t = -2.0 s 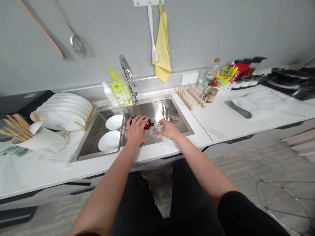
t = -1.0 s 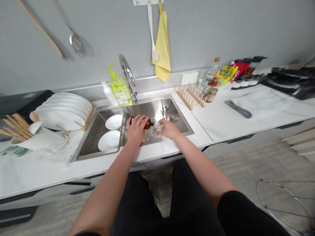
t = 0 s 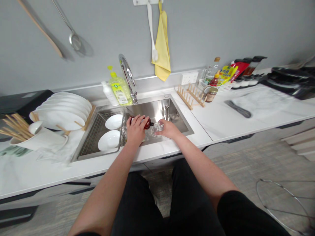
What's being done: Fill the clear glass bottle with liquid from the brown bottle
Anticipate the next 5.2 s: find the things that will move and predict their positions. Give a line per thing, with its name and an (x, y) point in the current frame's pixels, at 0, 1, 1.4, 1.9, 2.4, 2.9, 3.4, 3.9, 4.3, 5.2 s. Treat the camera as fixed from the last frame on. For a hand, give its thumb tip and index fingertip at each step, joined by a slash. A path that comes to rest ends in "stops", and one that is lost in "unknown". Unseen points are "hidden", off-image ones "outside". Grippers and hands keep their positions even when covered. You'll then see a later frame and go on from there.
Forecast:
clear square glass bottle: (158, 128) (158, 128) (158, 128) (158, 128) (159, 128) (159, 129) (159, 129) (159, 128) (159, 128) (175, 121)
left hand: (143, 126)/(149, 118) (143, 126)/(149, 118) (143, 126)/(149, 118) (143, 126)/(149, 118) (143, 126)/(149, 118) (143, 126)/(149, 118) (143, 126)/(149, 118) (143, 126)/(149, 118) (144, 127)/(148, 117) (146, 126)/(138, 115)
right hand: (155, 134)/(158, 125) (155, 134)/(158, 125) (155, 134)/(158, 125) (155, 134)/(158, 125) (155, 134)/(158, 125) (156, 134)/(158, 125) (155, 134)/(158, 125) (155, 134)/(158, 125) (155, 133)/(158, 124) (170, 126)/(176, 117)

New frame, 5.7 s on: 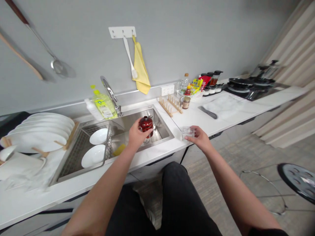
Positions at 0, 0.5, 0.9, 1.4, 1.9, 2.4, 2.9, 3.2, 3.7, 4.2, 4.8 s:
brown bottle: (146, 125) (171, 118) stops
clear square glass bottle: (188, 133) (193, 136) (193, 136) (173, 141) (139, 151) (137, 157) (147, 172) (156, 182) (154, 196) (155, 203) (155, 206)
white pump cap: hidden hidden hidden hidden hidden (36, 191) (109, 187) (125, 196) (143, 201) (145, 218) (144, 221)
left hand: (151, 130)/(143, 118) (176, 121)/(170, 111) (176, 121)/(170, 110) (135, 145)/(135, 142) (45, 186)/(41, 187) (44, 188)/(36, 190) (112, 189)/(112, 180) (130, 198)/(131, 188) (146, 204)/(150, 207) (139, 226)/(159, 218) (150, 229)/(156, 201)
right hand: (184, 137)/(189, 129) (190, 141)/(194, 133) (188, 141)/(193, 133) (169, 147)/(173, 137) (135, 159)/(141, 145) (133, 166)/(138, 151) (144, 183)/(148, 162) (152, 195)/(155, 172) (145, 214)/(150, 187) (147, 222)/(152, 195) (147, 230)/(151, 199)

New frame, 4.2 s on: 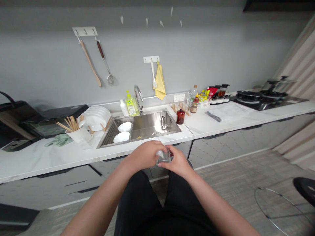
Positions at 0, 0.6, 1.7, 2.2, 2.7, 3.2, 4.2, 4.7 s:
clear square glass bottle: (164, 156) (164, 156) (165, 156) (164, 156) (165, 156) (168, 154) (197, 124) (195, 123)
white pump cap: (159, 153) (159, 154) (162, 152) (162, 150) (162, 152) (166, 150) (191, 124) (191, 124)
left hand: (156, 157)/(167, 155) (162, 158)/(166, 146) (164, 158)/(163, 141) (164, 154)/(160, 141) (164, 155)/(162, 143) (164, 154)/(162, 141) (142, 136)/(140, 133) (142, 136)/(140, 134)
right hand: (159, 164)/(163, 152) (159, 167)/(162, 152) (161, 165)/(164, 150) (160, 164)/(163, 149) (160, 167)/(163, 151) (165, 162)/(166, 148) (191, 123)/(200, 122) (174, 129)/(174, 127)

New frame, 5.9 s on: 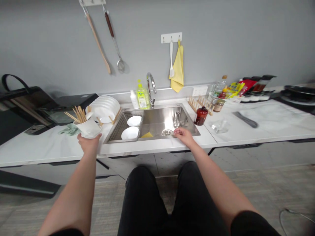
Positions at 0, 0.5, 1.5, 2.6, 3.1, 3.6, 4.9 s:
clear square glass bottle: (90, 134) (126, 141) (176, 177) (179, 177) (179, 176) (179, 175) (175, 173)
white pump cap: hidden (121, 144) (174, 172) (175, 173) (176, 170) (175, 170) (169, 168)
left hand: (101, 134)/(85, 135) (129, 143)/(122, 137) (184, 184)/(175, 168) (179, 181)/(174, 160) (179, 178)/(173, 159) (178, 177)/(173, 157) (176, 174)/(169, 158)
right hand: (173, 134)/(174, 134) (170, 143)/(170, 138) (173, 199)/(175, 166) (174, 200)/(175, 166) (175, 197)/(176, 164) (174, 196)/(175, 164) (173, 194)/(174, 163)

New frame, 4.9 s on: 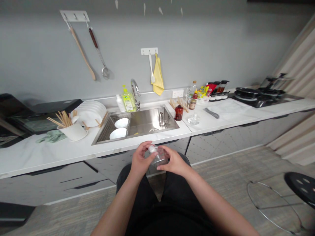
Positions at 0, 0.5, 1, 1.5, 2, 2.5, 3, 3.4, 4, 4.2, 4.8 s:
brown bottle: (179, 113) (179, 113) (179, 113) (179, 113) (179, 113) (179, 113) (179, 113) (179, 113) (179, 113) (179, 113) (164, 116)
clear square glass bottle: (158, 156) (159, 156) (160, 155) (160, 154) (157, 150) (155, 143) (157, 142) (167, 141) (191, 132) (191, 131) (177, 129)
white pump cap: (152, 149) (147, 145) (145, 144) (143, 146) (119, 149) (81, 146) (87, 142) hidden hidden hidden hidden
left hand: (157, 152)/(152, 143) (150, 148)/(146, 140) (149, 147)/(144, 140) (147, 147)/(143, 142) (120, 147)/(118, 146) (87, 146)/(81, 146) (91, 143)/(86, 142) (107, 133)/(99, 135) (181, 115)/(172, 107) (183, 115)/(176, 107) (168, 119)/(163, 111)
right hand: (156, 170)/(157, 148) (157, 168)/(157, 148) (158, 167)/(158, 148) (158, 167)/(159, 147) (154, 159)/(157, 144) (152, 151)/(156, 138) (154, 148)/(157, 137) (164, 148)/(167, 136) (187, 137)/(191, 129) (187, 135)/(191, 128) (174, 133)/(178, 125)

